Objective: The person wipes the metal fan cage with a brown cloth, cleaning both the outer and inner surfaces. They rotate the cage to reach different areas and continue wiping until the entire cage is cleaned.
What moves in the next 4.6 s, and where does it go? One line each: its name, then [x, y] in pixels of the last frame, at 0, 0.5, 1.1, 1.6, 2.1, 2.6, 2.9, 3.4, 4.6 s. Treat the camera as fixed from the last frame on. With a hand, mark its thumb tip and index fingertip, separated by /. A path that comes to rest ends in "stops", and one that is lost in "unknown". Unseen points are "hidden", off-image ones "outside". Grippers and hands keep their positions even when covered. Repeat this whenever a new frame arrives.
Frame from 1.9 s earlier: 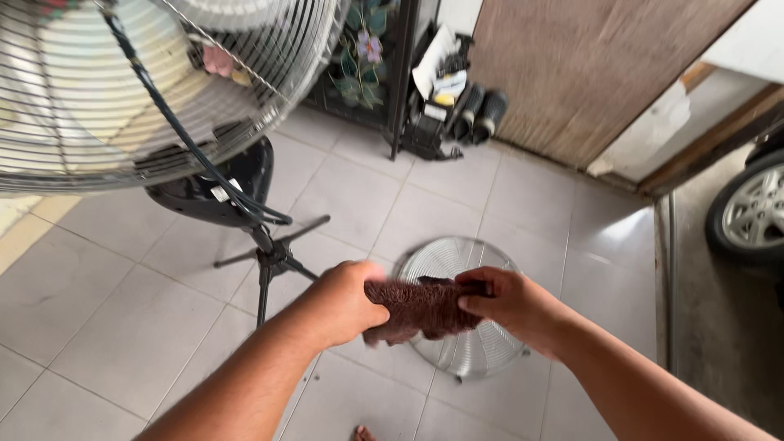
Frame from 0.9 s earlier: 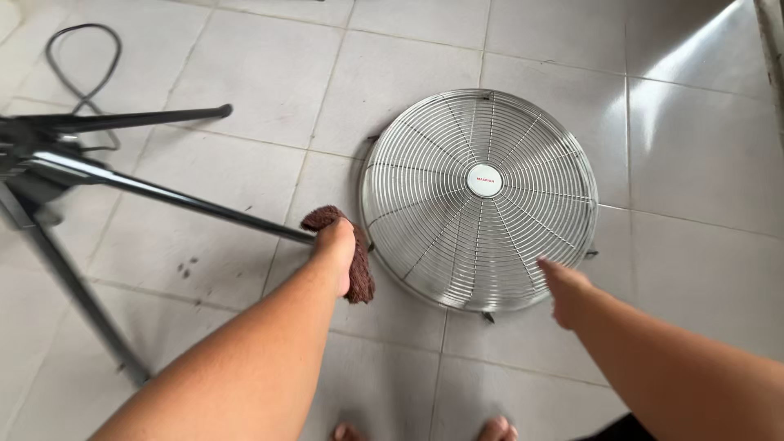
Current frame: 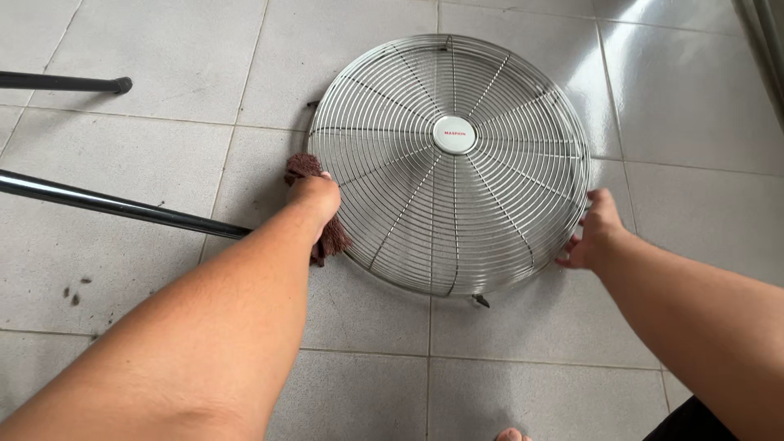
brown cloth: [318, 208] [317, 221] [242, 21] [172, 186] [280, 201] [263, 224] [262, 229] [140, 209] hidden
round metal fan cage cover: [448, 165] [483, 104] outside [419, 102] [431, 110] [429, 162] [440, 152] hidden hidden
left hand: [324, 176]/[322, 188] [314, 188]/[321, 186] outside [134, 107]/[143, 114] [274, 138]/[275, 150] [264, 180]/[259, 192] [265, 184]/[258, 198] [156, 166]/[153, 194] unknown
right hand: [590, 194]/[574, 215] [668, 86]/[639, 101] outside [415, 249]/[428, 229] [413, 334]/[422, 316] [533, 174]/[574, 169] [571, 173]/[574, 185] [646, 32]/[622, 56] unknown

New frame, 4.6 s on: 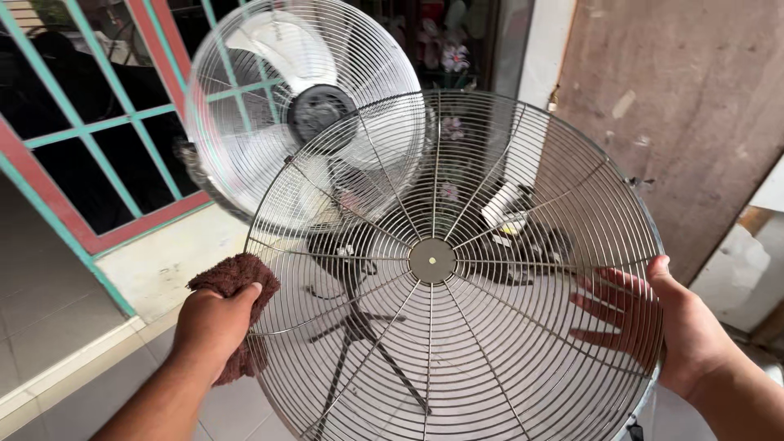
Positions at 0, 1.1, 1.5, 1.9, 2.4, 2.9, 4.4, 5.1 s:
brown cloth: [239, 300] [454, 63] [463, 64] [563, 184] [500, 68] [448, 108] [520, 213] [574, 246]
round metal fan cage cover: [443, 272] [437, 191] [444, 193] [435, 195] [454, 192] [468, 204] [471, 186] [473, 176]
left hand: [257, 288]/[242, 318] [478, 83]/[459, 60] [481, 80]/[460, 55] [547, 174]/[565, 152] [513, 103]/[517, 76] [435, 73]/[439, 80] [501, 160]/[517, 180] [571, 283]/[605, 271]
right hand: [662, 255]/[598, 277] [654, 139]/[599, 173] [652, 131]/[596, 171] [664, 143]/[598, 182] [669, 133]/[613, 171] [666, 139]/[625, 166] [720, 121]/[653, 154] [749, 114]/[671, 150]

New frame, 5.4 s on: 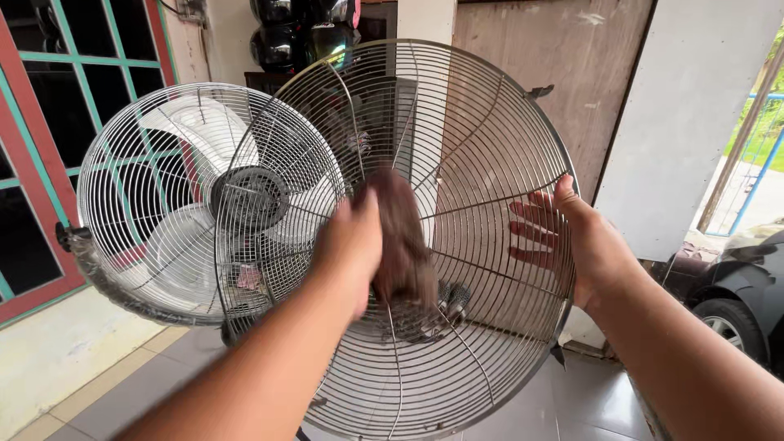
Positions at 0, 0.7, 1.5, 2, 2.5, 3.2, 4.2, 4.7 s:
brown cloth: [398, 243] [448, 361] [390, 377] [478, 317] [492, 241] [437, 218] [350, 113] [375, 188]
round metal fan cage cover: [386, 239] [378, 234] [394, 254] [388, 248] [386, 235] [395, 244] [373, 251] [380, 245]
left hand: [364, 202]/[374, 218] [429, 366]/[464, 358] [380, 366]/[398, 351] [486, 355]/[507, 332] [472, 238]/[475, 198] [415, 227]/[424, 200] [373, 111]/[363, 92] [335, 166]/[356, 163]
right hand: [565, 177]/[524, 198] [569, 170]/[526, 192] [553, 167]/[520, 190] [554, 152]/[519, 181] [555, 139]/[521, 168] [554, 140]/[522, 168] [538, 141]/[506, 168] [532, 138]/[502, 167]

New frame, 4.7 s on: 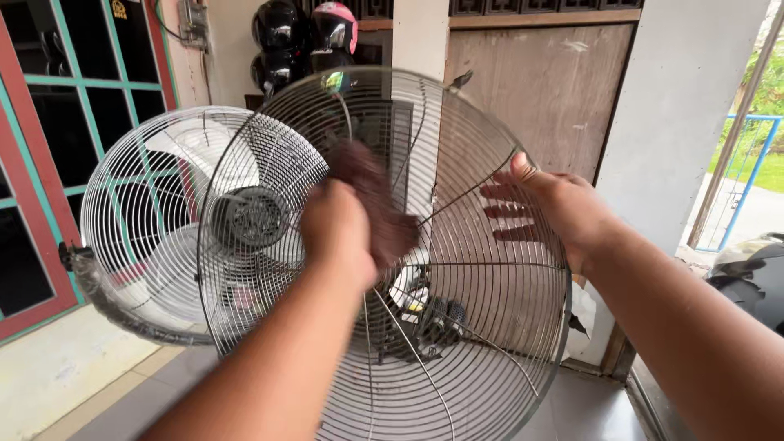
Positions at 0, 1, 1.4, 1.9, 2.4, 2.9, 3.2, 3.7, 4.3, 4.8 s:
brown cloth: [371, 206] [231, 384] [199, 354] [150, 323] [168, 237] [153, 247] [280, 185] [342, 196] [432, 185] [414, 147]
round metal fan cage cover: [377, 260] [387, 238] [393, 238] [363, 235] [344, 246] [357, 261] [370, 258] [358, 250] [356, 239] [347, 260]
left hand: [333, 185]/[352, 182] [182, 222]/[179, 246] [195, 215]/[189, 237] [182, 157]/[169, 179] [186, 134]/[167, 154] [145, 173]/[140, 189] [264, 95]/[270, 111] [351, 184]/[336, 179] [411, 148]/[413, 149] [423, 169]/[428, 162]
right hand: [518, 156]/[491, 183] [582, 211]/[537, 224] [599, 228]/[542, 233] [608, 190]/[625, 185] [513, 168]/[482, 191] [514, 170]/[493, 196] [522, 172]/[503, 196] [525, 166]/[501, 189] [521, 164]/[497, 184] [500, 177]/[480, 198]

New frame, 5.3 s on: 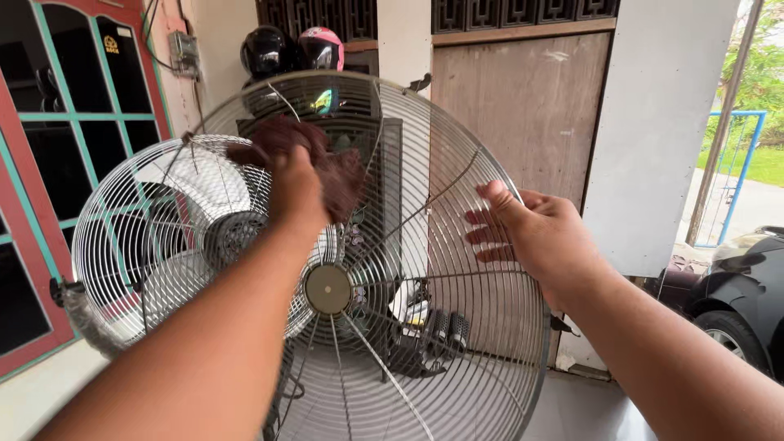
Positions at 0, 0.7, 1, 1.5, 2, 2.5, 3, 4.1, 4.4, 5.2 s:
brown cloth: [306, 162] [279, 185] [315, 193] [270, 206] [250, 112] [320, 210] [286, 193] [257, 149] [358, 169] [469, 271]
round metal fan cage cover: [337, 282] [333, 285] [342, 276] [336, 268] [312, 255] [324, 240] [310, 249] [307, 258] [310, 262] [317, 267]
left hand: [327, 150]/[322, 141] [296, 140]/[253, 134] [353, 196]/[348, 160] [256, 143]/[226, 131] [310, 120]/[285, 70] [253, 187]/[265, 188] [312, 192]/[327, 150] [237, 102]/[194, 94] [381, 141]/[372, 149] [492, 287]/[500, 256]
right hand: [493, 183]/[477, 200] [485, 188]/[472, 202] [483, 187]/[476, 205] [501, 178]/[484, 195] [497, 172]/[474, 187] [510, 159]/[487, 178] [484, 170]/[472, 185] [488, 166]/[466, 182] [483, 171]/[468, 192] [497, 181]/[477, 194]

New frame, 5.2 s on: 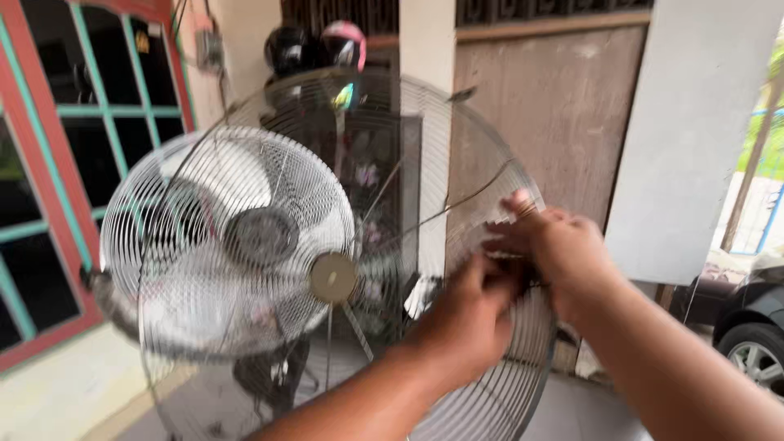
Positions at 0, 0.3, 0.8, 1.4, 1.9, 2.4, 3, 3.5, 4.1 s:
brown cloth: [490, 279] [319, 201] [456, 386] [478, 245] [331, 119] [390, 264] [407, 176] [417, 196] [496, 275]
round metal fan cage cover: [341, 272] [353, 261] [374, 273] [354, 299] [354, 283] [361, 269] [353, 305] [361, 299] [361, 306]
left hand: [514, 296]/[522, 265] [300, 175]/[282, 147] [467, 344]/[483, 309] [478, 224]/[484, 237] [366, 112]/[325, 97] [367, 237]/[381, 240] [388, 105]/[384, 130] [403, 149]/[365, 156] [523, 242]/[486, 210]
right hand: [519, 191]/[498, 203] [528, 188]/[508, 202] [515, 190]/[506, 204] [505, 211]/[490, 230] [515, 203]/[502, 219] [533, 200]/[518, 215] [486, 264]/[480, 265] [446, 113]/[461, 116] [405, 164]/[416, 173]

